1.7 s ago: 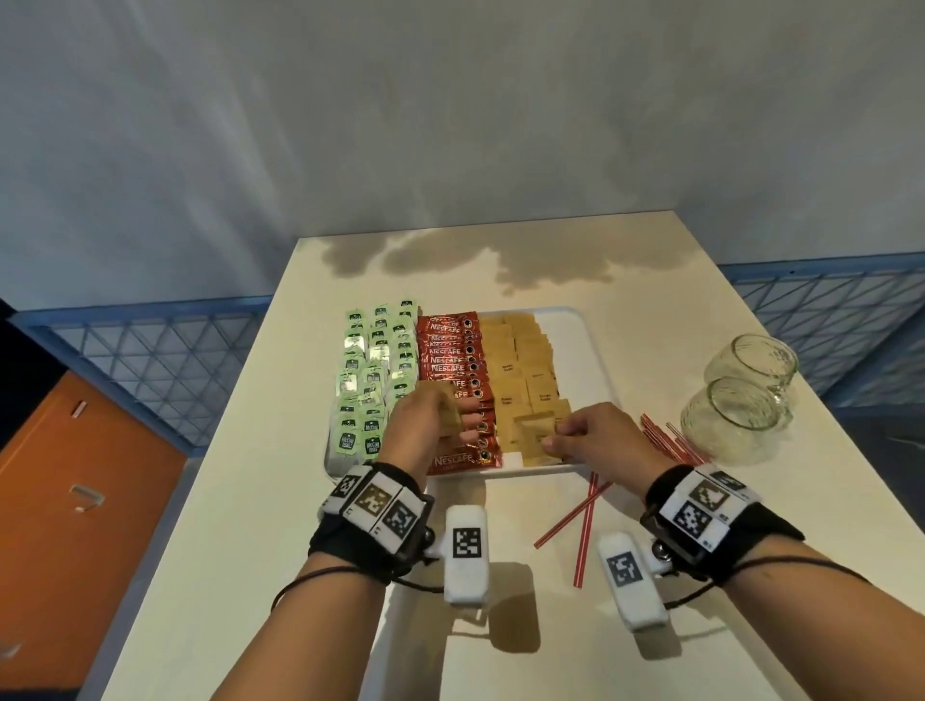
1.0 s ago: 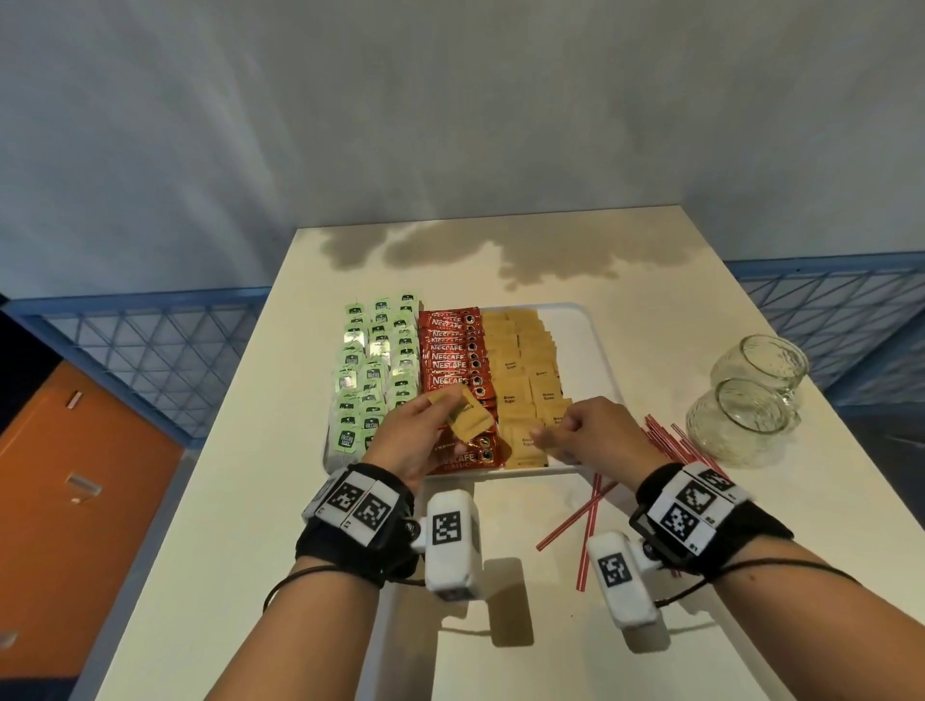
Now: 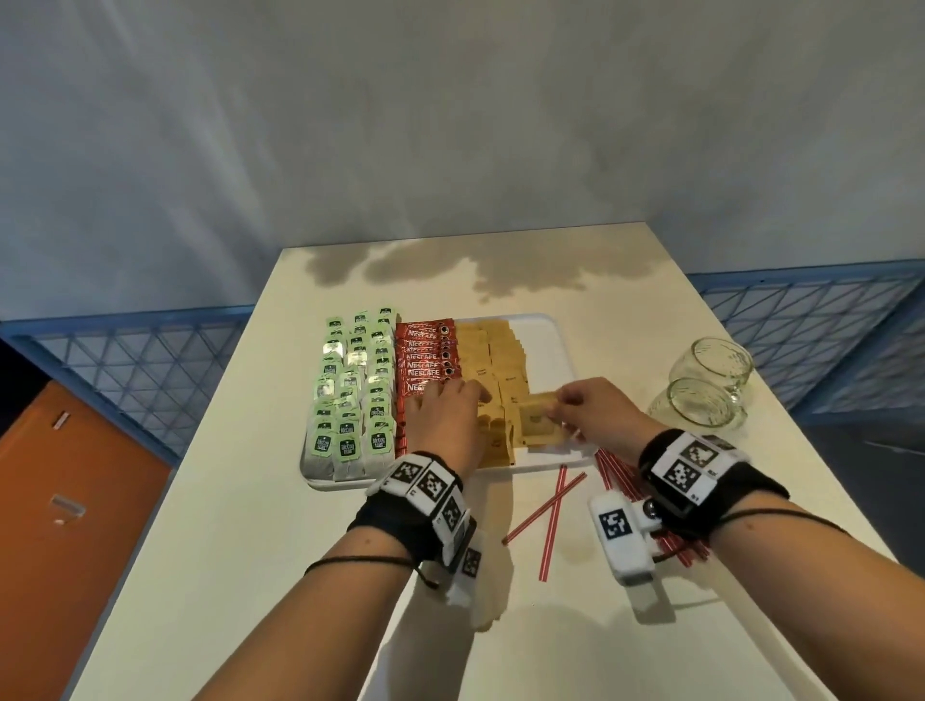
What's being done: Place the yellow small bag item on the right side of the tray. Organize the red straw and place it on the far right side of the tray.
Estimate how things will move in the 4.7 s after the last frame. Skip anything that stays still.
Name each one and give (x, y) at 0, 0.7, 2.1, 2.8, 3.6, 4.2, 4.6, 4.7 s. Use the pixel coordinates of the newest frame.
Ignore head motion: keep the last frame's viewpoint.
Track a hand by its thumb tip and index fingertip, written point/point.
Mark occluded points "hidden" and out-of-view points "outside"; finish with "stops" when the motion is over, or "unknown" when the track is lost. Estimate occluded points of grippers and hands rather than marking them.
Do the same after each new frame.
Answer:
yellow sugar packet: (539, 418) (526, 428) (526, 444) stops
bundle of red straws: (622, 477) (622, 477) (631, 520) (616, 496) (506, 529) (486, 505) (483, 498) (486, 491)
bundle of red straws: hidden hidden (632, 558) (619, 517) (506, 548) (477, 557) stops
left hand: (486, 423)/(489, 388) (498, 430)/(496, 414) (609, 524)/(580, 521) (595, 541)/(565, 479) (490, 540)/(495, 504) (471, 504)/(476, 483) (488, 495)/(476, 480) (496, 483)/(481, 470)
right hand: (547, 407)/(552, 423) (526, 433)/(545, 421) (644, 517)/(644, 526) (643, 465)/(642, 442) (514, 519)/(517, 494) (491, 514)/(497, 501) (481, 482)/(492, 491) (479, 471)/(489, 463)

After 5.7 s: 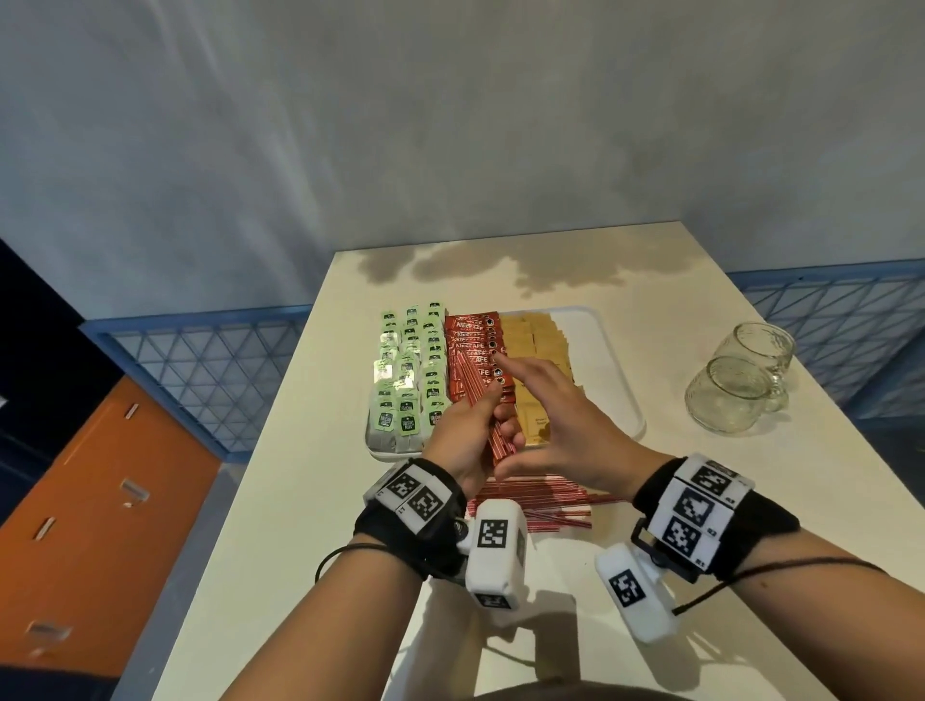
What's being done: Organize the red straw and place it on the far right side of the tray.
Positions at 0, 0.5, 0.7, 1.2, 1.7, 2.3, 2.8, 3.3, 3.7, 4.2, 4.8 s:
bundle of red straws: (484, 412) (508, 416) (521, 425) (531, 443) (527, 418) (532, 415) (518, 415) (518, 429) (469, 410) (467, 410) (506, 394)
left hand: (500, 383)/(503, 399) (534, 416)/(523, 433) (544, 436)/(532, 453) (558, 464)/(539, 470) (520, 435)/(507, 434) (541, 419)/(533, 434) (549, 437)/(536, 454) (549, 442)/(538, 460) (486, 375)/(493, 390) (492, 385)/(487, 403) (534, 417)/(525, 424)
right hand: (492, 481)/(495, 352) (504, 482)/(516, 342) (531, 376)/(515, 353) (516, 395)/(522, 425) (559, 376)/(582, 416) (540, 379)/(567, 415) (545, 348)/(512, 342) (508, 375)/(489, 367) (474, 483)/(469, 348) (463, 481)/(466, 348) (509, 375)/(497, 385)

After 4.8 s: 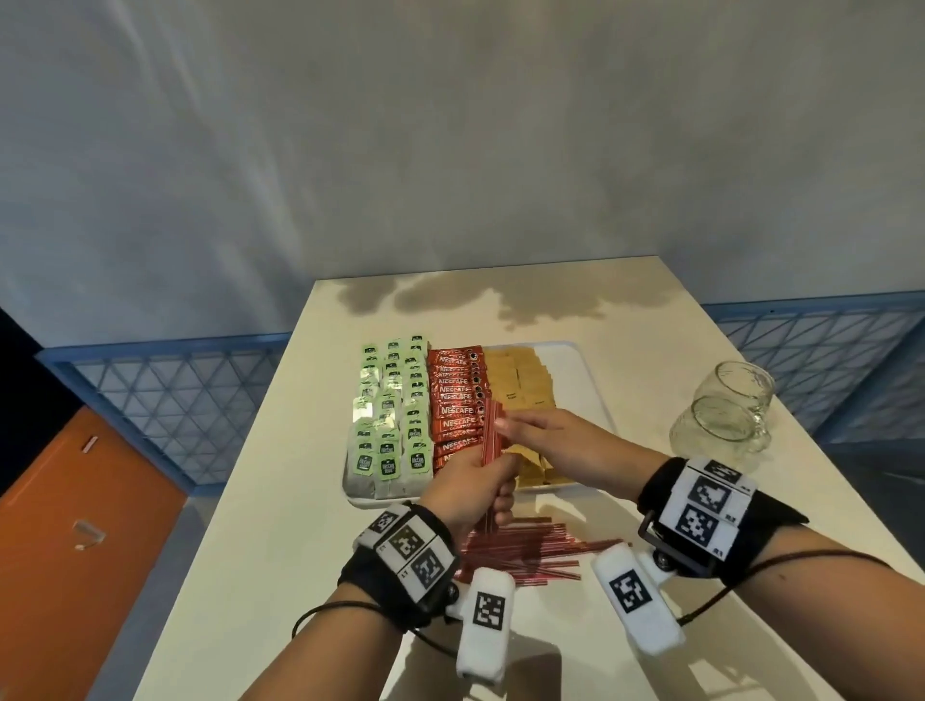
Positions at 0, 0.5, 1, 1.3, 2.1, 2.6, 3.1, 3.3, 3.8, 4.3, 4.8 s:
bundle of red straws: (491, 441) (560, 372) (574, 371) (577, 382) (575, 379) (575, 377) stops
left hand: (520, 464)/(512, 473) (584, 395)/(580, 398) (579, 393)/(556, 341) (581, 399)/(554, 349) (559, 395)/(561, 373) (579, 415)/(563, 360) (575, 399)/(556, 347) (575, 403)/(555, 349) (578, 404)/(556, 348) (565, 403)/(559, 358) (494, 523)/(503, 511)
right hand: (495, 422)/(482, 430) (544, 355)/(557, 371) (560, 352)/(571, 362) (559, 358)/(571, 355) (584, 375)/(580, 341) (586, 368)/(571, 349) (576, 405)/(573, 349) (573, 402)/(575, 351) (586, 401)/(580, 348) (577, 401)/(575, 351) (626, 564)/(613, 536)

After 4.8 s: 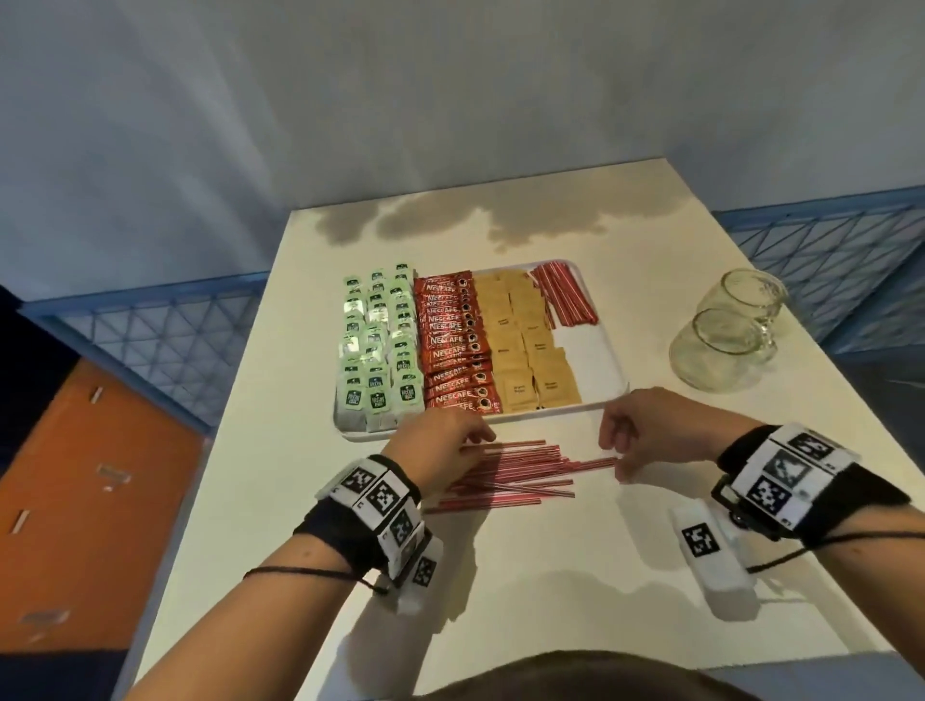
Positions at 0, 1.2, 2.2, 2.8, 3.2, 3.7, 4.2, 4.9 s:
bundle of red straws: (506, 476) (520, 474) (465, 388) (450, 378) (456, 370) (481, 398) (497, 410) (484, 395)
left hand: (486, 447)/(495, 435) (495, 499)/(487, 467) (489, 376)/(488, 391) (475, 350)/(481, 370) (491, 372)/(486, 401) (508, 421)/(496, 441) (505, 423)/(496, 428) (436, 355)/(485, 387)
right hand: (619, 479)/(605, 454) (527, 488)/(526, 477) (505, 434)/(469, 316) (451, 474)/(443, 309) (458, 467)/(475, 299) (501, 331)/(473, 319) (481, 359)/(499, 398) (507, 344)/(539, 391)

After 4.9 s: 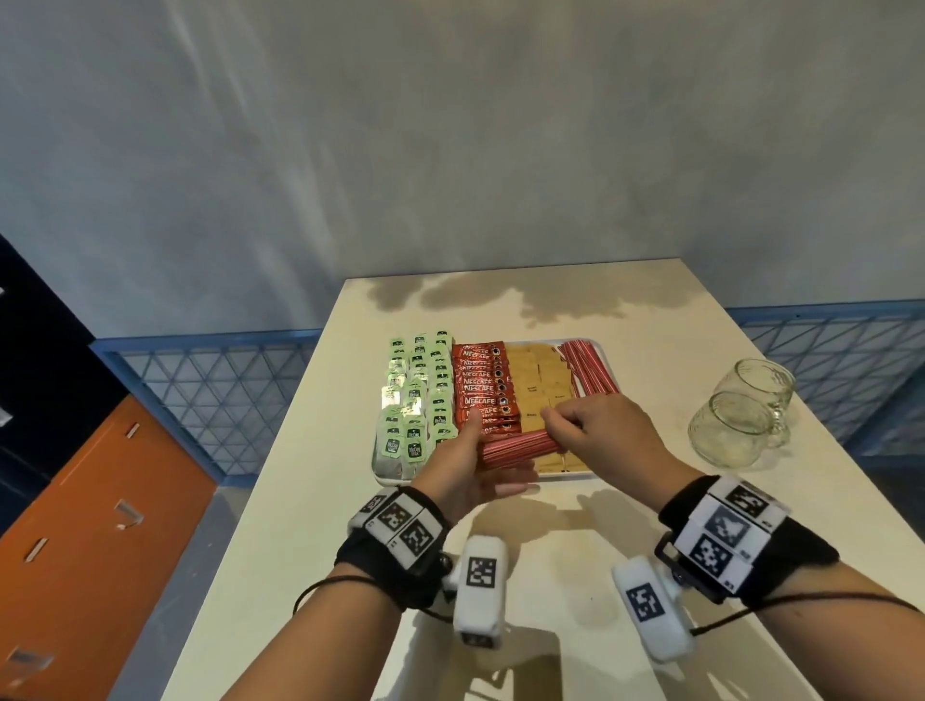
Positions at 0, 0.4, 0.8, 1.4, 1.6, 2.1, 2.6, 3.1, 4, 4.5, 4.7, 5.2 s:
bundle of red straws: (520, 448) (525, 450) (513, 451) (516, 456) (488, 432) (476, 427) (489, 423) (495, 428) (602, 345) (621, 398) stops
left hand: (478, 410)/(518, 443) (541, 459)/(526, 450) (530, 478)/(512, 502) (532, 486)/(517, 505) (522, 438)/(512, 459) (504, 402)/(495, 422) (525, 444)/(511, 460) (524, 463)/(507, 477) (629, 400)/(605, 377) (619, 444)/(591, 384) stops
right hand: (543, 404)/(570, 449) (537, 415)/(569, 447) (566, 363)/(542, 354) (535, 395)/(508, 385) (510, 430)/(522, 355) (472, 498)/(490, 360) (496, 413)/(508, 342) (505, 392)/(497, 371) (593, 349)/(596, 368) (599, 396)/(603, 409) (600, 402)/(612, 399) (612, 422)/(610, 391)

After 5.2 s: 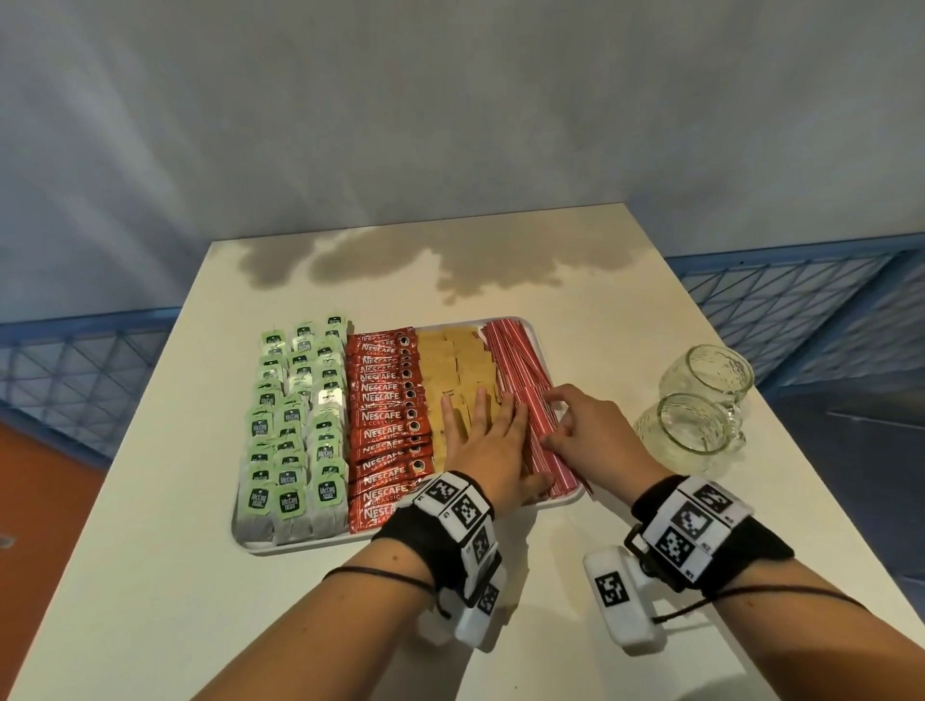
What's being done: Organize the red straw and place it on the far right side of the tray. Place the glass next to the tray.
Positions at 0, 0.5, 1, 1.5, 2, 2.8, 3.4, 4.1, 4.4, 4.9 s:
white tray of sachets: (408, 426) (408, 426) (408, 426) (408, 426) (408, 426) (408, 426) (413, 424) (353, 434) (351, 431) (356, 449)
left hand: (554, 468)/(523, 392) (551, 477)/(524, 395) (553, 474)/(528, 392) (543, 387)/(513, 336) (539, 386)/(523, 339) (538, 425)/(529, 369) (406, 487)/(331, 386) (263, 560)/(157, 448) (261, 548)/(168, 439) (479, 494)/(457, 429)
right hand: (543, 436)/(540, 394) (543, 425)/(546, 394) (537, 407)/(542, 379) (537, 379)/(532, 354) (539, 381)/(536, 351) (543, 399)/(539, 360) (479, 487)/(543, 353) (428, 518)/(483, 364) (433, 515)/(478, 368) (648, 438)/(670, 414)

